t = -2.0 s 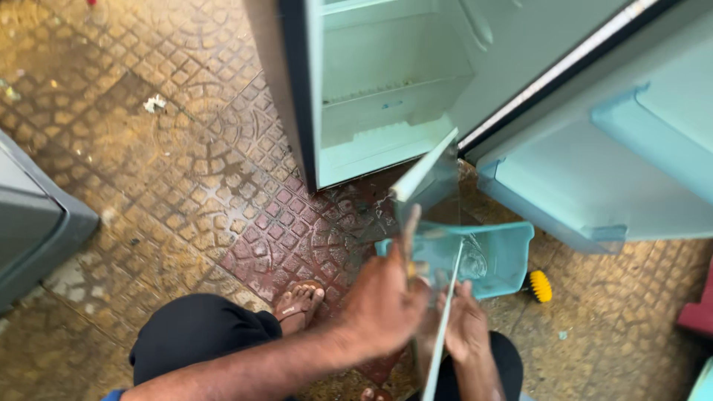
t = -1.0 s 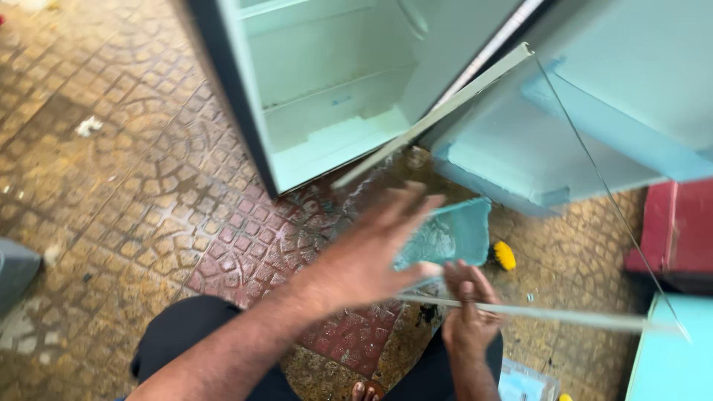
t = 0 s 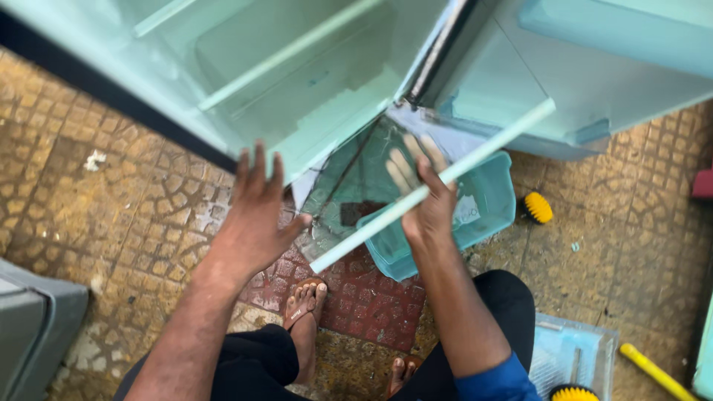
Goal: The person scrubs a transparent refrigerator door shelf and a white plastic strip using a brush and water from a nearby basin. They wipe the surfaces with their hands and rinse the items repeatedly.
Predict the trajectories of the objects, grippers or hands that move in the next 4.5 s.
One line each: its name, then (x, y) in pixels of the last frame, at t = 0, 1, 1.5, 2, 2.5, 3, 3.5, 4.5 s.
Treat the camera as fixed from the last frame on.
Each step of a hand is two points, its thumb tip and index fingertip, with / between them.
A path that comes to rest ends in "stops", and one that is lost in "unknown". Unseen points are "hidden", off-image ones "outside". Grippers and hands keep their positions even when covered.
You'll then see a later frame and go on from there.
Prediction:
glass shelf with white edge strips: (373, 117) (367, 74) (320, 26) (275, 24) (231, 22) hidden hidden hidden
teal plastic basin: (443, 215) (443, 215) (443, 215) (443, 215) (443, 215) (443, 215) (438, 179) (405, 211)
large round yellow brush with black back: (573, 394) (573, 394) (573, 394) (573, 394) (573, 394) (573, 394) (573, 394) outside
left hand: (312, 221)/(276, 149) (294, 193)/(268, 144) (304, 189)/(278, 139) (322, 204)/(308, 164) (345, 211)/(341, 168) (438, 194)/(453, 156) (416, 166)/(422, 149) (447, 308)/(465, 320)
right hand: (421, 160)/(426, 141) (414, 113)/(415, 94) (384, 53)/(382, 37) unknown

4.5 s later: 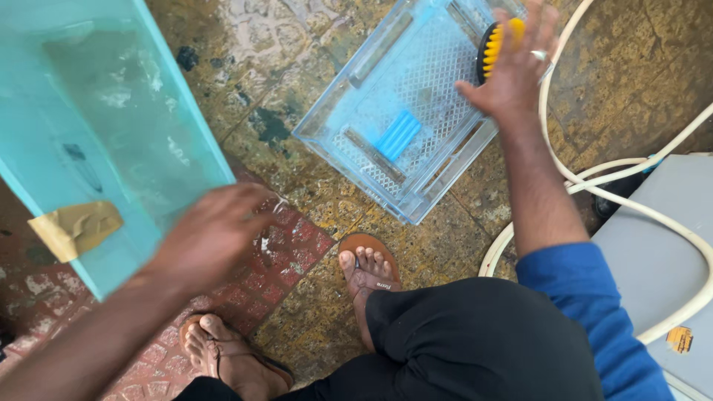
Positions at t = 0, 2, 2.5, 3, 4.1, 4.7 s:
small yellow drill brush: hidden hidden hidden (524, 194) (497, 231) (497, 231)
large round yellow brush with black back: (498, 50) (485, 81) (485, 81) (485, 81) (485, 81) (470, 72)
blue soap bar: (397, 135) (443, 182) (442, 263) (548, 283) (512, 230) (512, 230)
right hand: (453, 90)/(496, 22) (454, 179)/(436, 170) (466, 254)/(439, 244) (577, 280)/(553, 264) (542, 194)/(549, 187) (456, 93)/(479, 70)

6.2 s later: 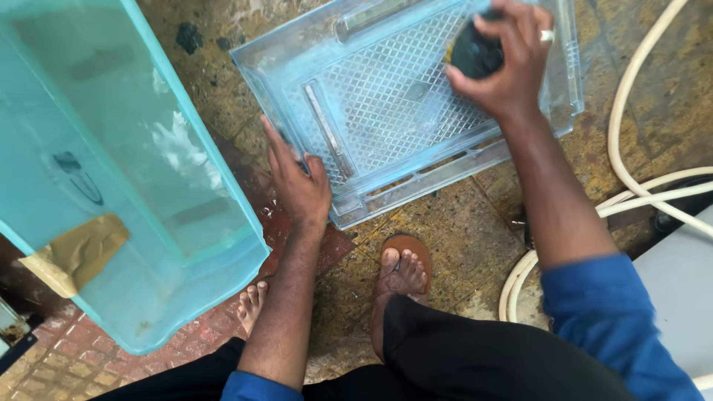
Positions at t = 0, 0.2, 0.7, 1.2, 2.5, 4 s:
large round yellow brush with black back: (477, 49) (361, 104) (358, 71) (323, 83) (268, 114) (374, 77)
clear plastic tray with lattice pattern: (407, 98) (413, 98) (402, 97) (378, 99) (376, 92) (372, 103)
left hand: (305, 159)/(258, 120) (307, 160)/(259, 120) (290, 144)/(260, 118) (287, 147)/(261, 123) stops
right hand: (437, 66)/(469, 23) (350, 134)/(351, 89) (357, 93)/(375, 42) (387, 107)/(359, 60) (313, 114)/(314, 95) (386, 78)/(388, 65)

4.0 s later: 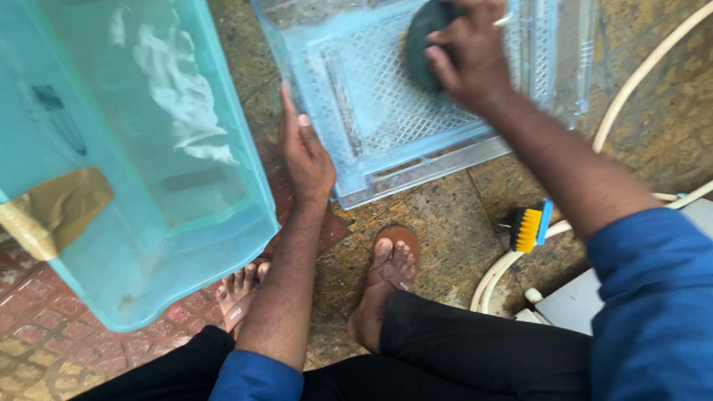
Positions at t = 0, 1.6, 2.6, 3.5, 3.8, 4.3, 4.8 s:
large round yellow brush with black back: (432, 47) outside (536, 4) (648, 109) (625, 106) stops
clear plastic tray with lattice pattern: (423, 76) (457, 72) (453, 69) (453, 91) (446, 92) stops
left hand: (303, 115)/(281, 83) (346, 106)/(315, 72) (350, 120)/(311, 72) (340, 132)/(306, 80) (336, 133)/(305, 85) (330, 133)/(297, 82) (328, 133)/(296, 84)
right hand: (421, 55)/(425, 41) (501, 10)/outside (531, 15)/outside (621, 110)/(708, 74) (497, 32)/outside (554, 69)/(621, 9) (576, 31)/(601, 13)

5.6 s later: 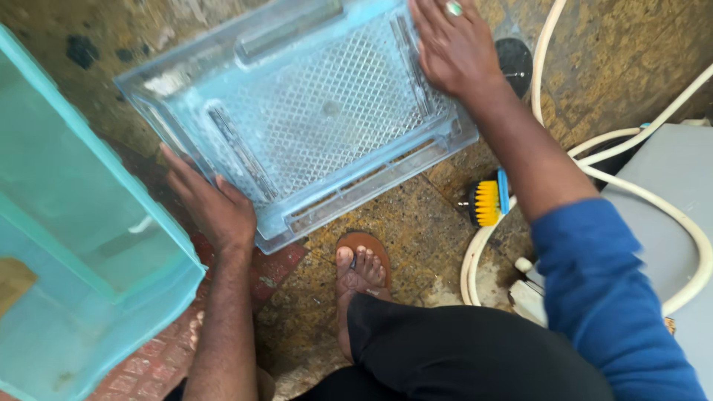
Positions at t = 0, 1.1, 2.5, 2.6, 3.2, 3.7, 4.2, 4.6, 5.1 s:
clear plastic tray with lattice pattern: (312, 114) (314, 120) (325, 98) (319, 98) (319, 100) (320, 102) (329, 100) (330, 99) (355, 102)
left hand: (219, 179)/(157, 145) (218, 181)/(155, 148) (209, 174)/(173, 154) (207, 174)/(172, 152) (219, 170)/(186, 147) (217, 171)/(183, 149) (220, 172)/(189, 150) (230, 169)/(195, 150) (265, 137)/(238, 90)
right hand: (415, 39)/outside (360, 168)/(370, 166) (196, 136)/(164, 87) (202, 144)/(172, 96) (325, 40)/outside (228, 114)/(212, 59) (251, 113)/(258, 50) (215, 138)/(184, 97) (306, 196)/(287, 165)

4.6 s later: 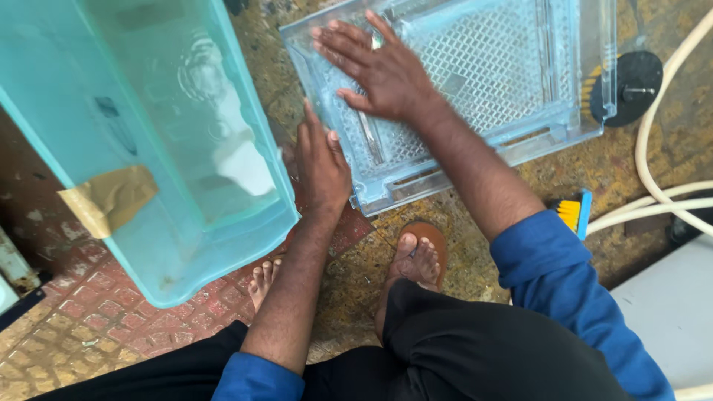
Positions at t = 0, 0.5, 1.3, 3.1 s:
clear plastic tray with lattice pattern: (451, 87) (473, 96) (435, 92) (452, 96)
left hand: (334, 133)/(305, 106) (370, 110)/(360, 58) (423, 72)/(388, 32) (458, 115)/(458, 66)
right hand: (331, 99)/(313, 54) (395, 177)/(383, 143) (452, 94)/(488, 52) unknown

